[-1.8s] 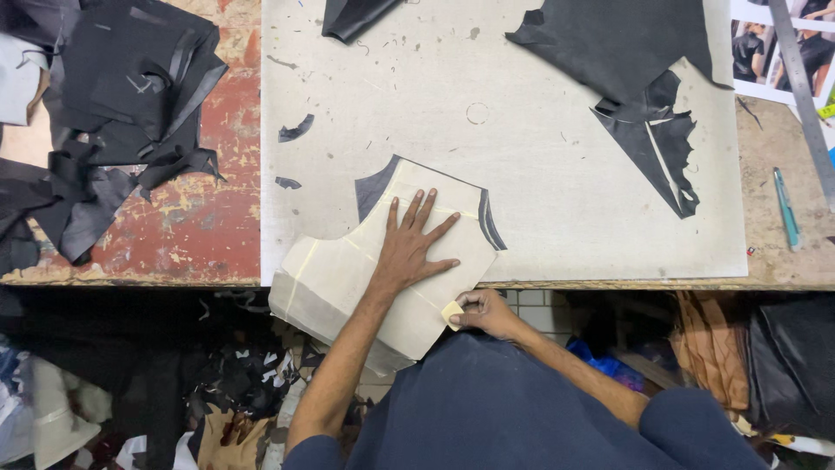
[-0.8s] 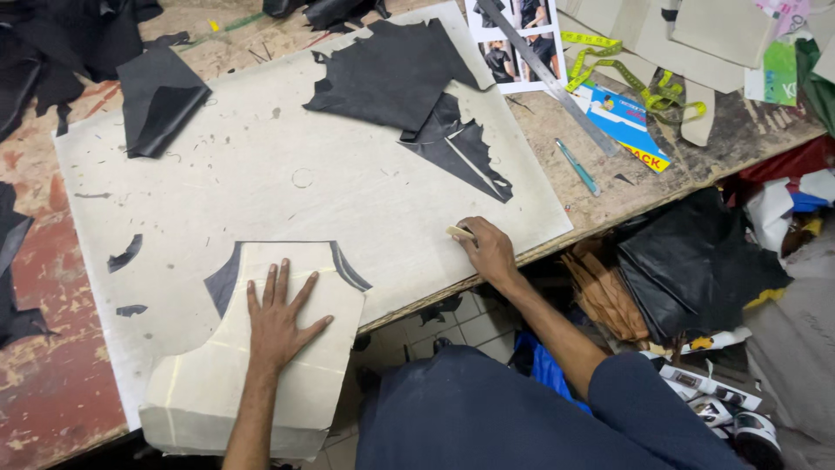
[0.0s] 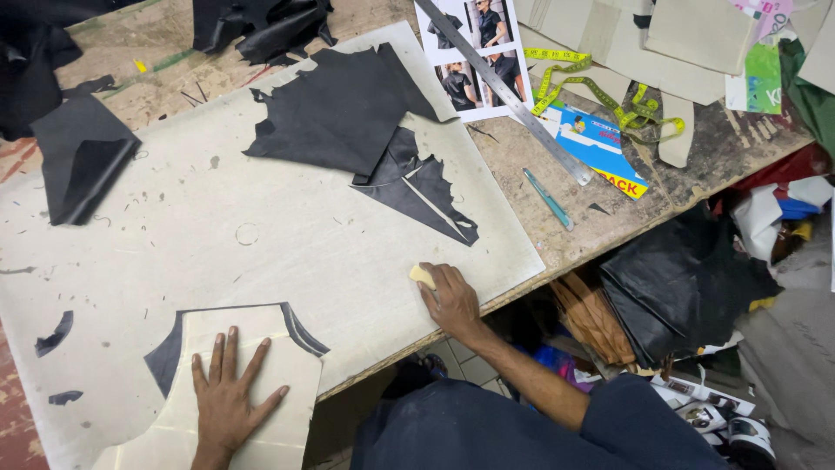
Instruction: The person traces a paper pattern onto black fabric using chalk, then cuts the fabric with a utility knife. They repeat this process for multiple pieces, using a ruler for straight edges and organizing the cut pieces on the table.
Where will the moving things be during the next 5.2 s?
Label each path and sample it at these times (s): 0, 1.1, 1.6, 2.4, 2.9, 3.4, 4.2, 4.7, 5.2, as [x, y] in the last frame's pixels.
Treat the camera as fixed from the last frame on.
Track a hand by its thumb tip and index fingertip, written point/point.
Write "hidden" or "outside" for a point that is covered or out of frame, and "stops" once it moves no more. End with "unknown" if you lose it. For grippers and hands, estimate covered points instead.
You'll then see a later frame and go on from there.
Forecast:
yellow tailor's chalk: [421, 275] [435, 269] [435, 269] [443, 268] [430, 272] [349, 329] [238, 320] [234, 325] [225, 324]
beige paper pattern: [222, 411] [222, 411] [222, 411] [222, 411] [222, 411] [222, 411] [244, 406] [238, 400] [223, 404]
long steel ruler: [500, 89] [492, 48] [457, 64] [465, 81] [465, 81] [465, 81] hidden hidden hidden
right hand: [420, 286]/[424, 264] [487, 56]/[492, 24] [464, 82]/[460, 58] [437, 287]/[419, 260] [419, 283]/[417, 275] [343, 339]/[336, 331] [240, 322]/[219, 322] [236, 323]/[212, 317] [228, 320]/[207, 317]

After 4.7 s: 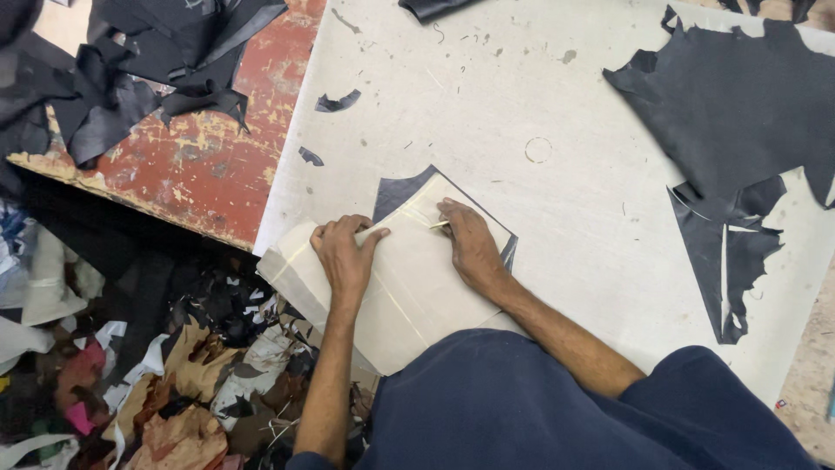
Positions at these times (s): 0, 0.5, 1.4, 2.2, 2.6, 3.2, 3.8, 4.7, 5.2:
yellow tailor's chalk: [441, 225] [435, 218] [385, 199] [420, 169] [475, 228] [406, 204] [443, 243] [497, 302] [495, 301]
left hand: [387, 234]/[369, 226] [381, 221]/[375, 216] [384, 217]/[381, 211] [383, 214]/[377, 214] [385, 213]/[378, 214] [385, 212]/[378, 212] [387, 210]/[379, 208] [386, 212]/[378, 211] [389, 217]/[381, 214]
right hand: [450, 227]/[441, 208] [447, 219]/[437, 204] [402, 198]/[387, 192] [434, 168]/[418, 159] [477, 232]/[471, 223] [414, 217]/[407, 192] [389, 200]/[379, 183] [505, 300]/[499, 289] [496, 305]/[489, 288]

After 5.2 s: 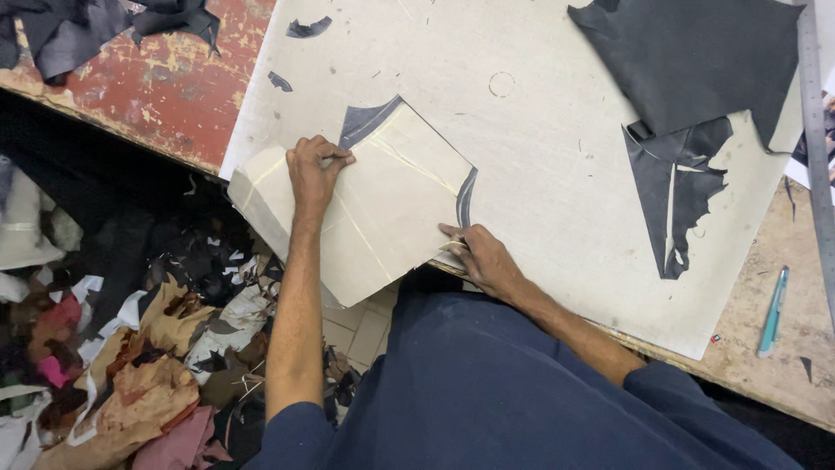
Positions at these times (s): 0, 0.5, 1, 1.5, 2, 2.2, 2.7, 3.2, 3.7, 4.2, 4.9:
yellow tailor's chalk: [453, 245] [455, 242] [461, 202] [460, 199] [500, 199] [517, 199] [523, 203] [528, 208] stops
beige paper pattern: [352, 206] [355, 208] [356, 209] [357, 209] [354, 208] [353, 208] [354, 207] [184, 133] [94, 145] [287, 224] [297, 215]
left hand: [354, 159]/[346, 156] [356, 160]/[347, 158] [356, 160]/[347, 157] [355, 160]/[346, 155] [354, 161]/[347, 157] [354, 161]/[346, 157] [352, 160]/[345, 156] [105, 224]/[100, 218] outside [191, 215]/[200, 227] [191, 204]/[198, 220]
right hand: [453, 249]/[447, 232] [459, 243]/[452, 233] [473, 216]/[463, 197] [473, 217]/[462, 195] [494, 209]/[491, 191] [522, 210]/[524, 189] [516, 224]/[528, 192] [394, 300]/[417, 219] [395, 262]/[399, 249] [435, 250]/[456, 225] [381, 246]/[405, 212]

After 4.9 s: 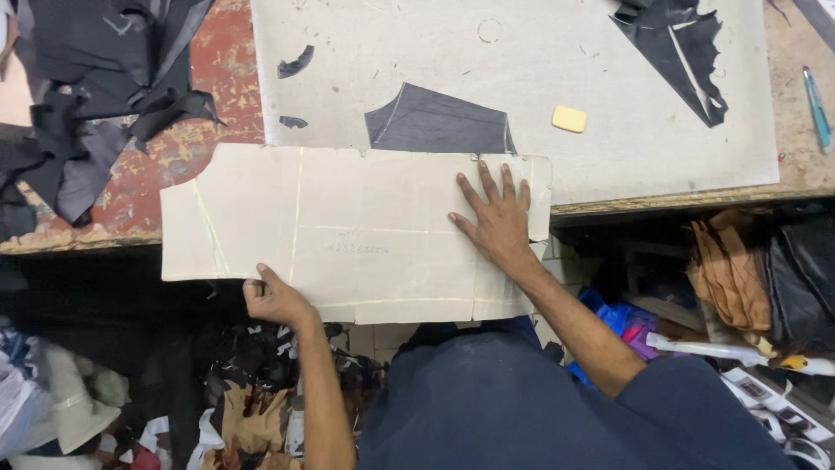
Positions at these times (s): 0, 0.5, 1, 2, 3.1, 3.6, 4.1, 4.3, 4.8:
yellow tailor's chalk: [569, 119] [569, 119] [569, 119] [569, 119] [487, 148] [374, 144] [506, 147] [592, 137] [620, 131]
left hand: [262, 267]/[274, 279] [270, 270]/[254, 277] [421, 178]/[376, 151] [457, 169]/[355, 153] [456, 169]/[354, 155] [458, 169]/[356, 155] [455, 169]/[353, 154] [455, 169]/[352, 153] [435, 163]/[348, 148]
right hand: [451, 220]/[459, 178] [452, 224]/[461, 179] [458, 234]/[460, 177] [494, 211]/[479, 172] [495, 156]/[474, 140] [378, 148]/[351, 136] [515, 150]/[489, 147] [592, 146]/[573, 125] [515, 204]/[507, 144]

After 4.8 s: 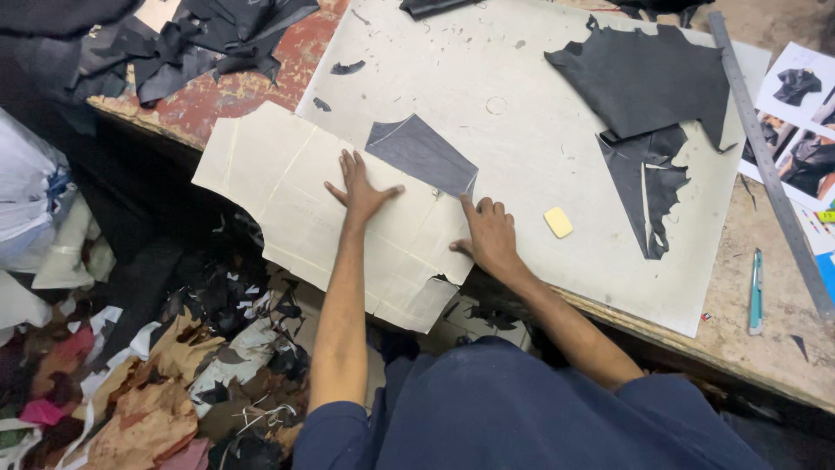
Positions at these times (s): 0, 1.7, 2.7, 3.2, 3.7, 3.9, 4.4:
teal utility knife: [755, 292] [665, 254] [452, 194] [451, 212] [478, 273] [440, 192] [360, 151]
thin curved leather sliver: hidden hidden hidden hidden [481, 284] [453, 270] hidden
left hand: [405, 185]/[345, 142] [399, 293]/[438, 205] [479, 191]/[481, 145] [476, 202]/[480, 193] [398, 183]/[411, 144] [366, 180]/[369, 113] [372, 172]/[365, 106]
right hand: [453, 248]/[467, 197] [657, 265]/[668, 256] [461, 215]/[475, 197] [457, 241]/[468, 220] [497, 290]/[497, 278] [468, 227]/[462, 214] [379, 168]/[376, 163]

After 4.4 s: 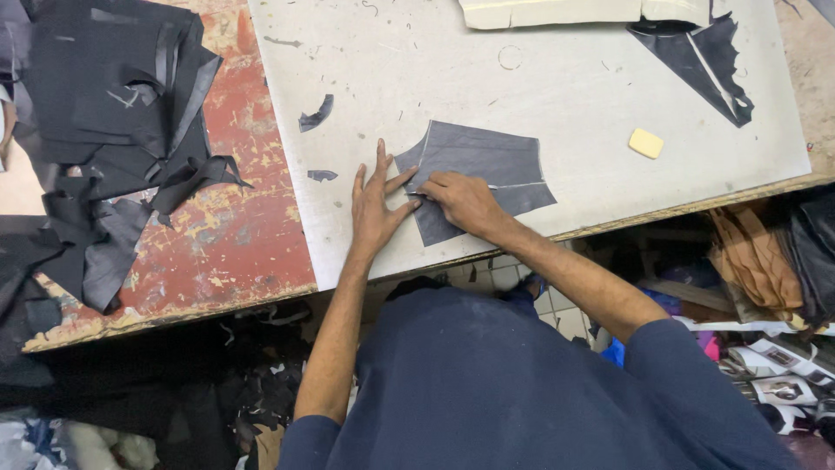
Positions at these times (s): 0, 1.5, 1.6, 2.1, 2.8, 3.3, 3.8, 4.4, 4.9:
teal utility knife: [424, 195] [535, 238] [528, 258] [439, 159] [430, 178] [413, 220] [559, 165] [590, 144] [616, 125]
black tapered leather panel: [480, 163] [480, 163] [480, 163] [480, 163] [480, 163] [480, 163] [482, 159] [507, 144] [473, 110]
black leather offcut, wide strip: hidden [488, 231] [515, 280] hidden hidden hidden hidden hidden hidden
left hand: [424, 202]/[379, 140] [402, 188]/[385, 145] [398, 183]/[391, 145] [422, 139]/[465, 90] [427, 119]/[462, 86] [417, 113]/[455, 90] [452, 148]/[447, 111] [462, 143]/[457, 140] [446, 135]/[422, 127]
right hand: [432, 194]/[424, 190] [539, 258]/[534, 249] [538, 262]/[535, 255] [432, 147]/[437, 121] [424, 166]/[432, 150] [407, 208]/[415, 193] [550, 173]/[558, 159] [535, 122]/[521, 103] [499, 123]/[500, 82]

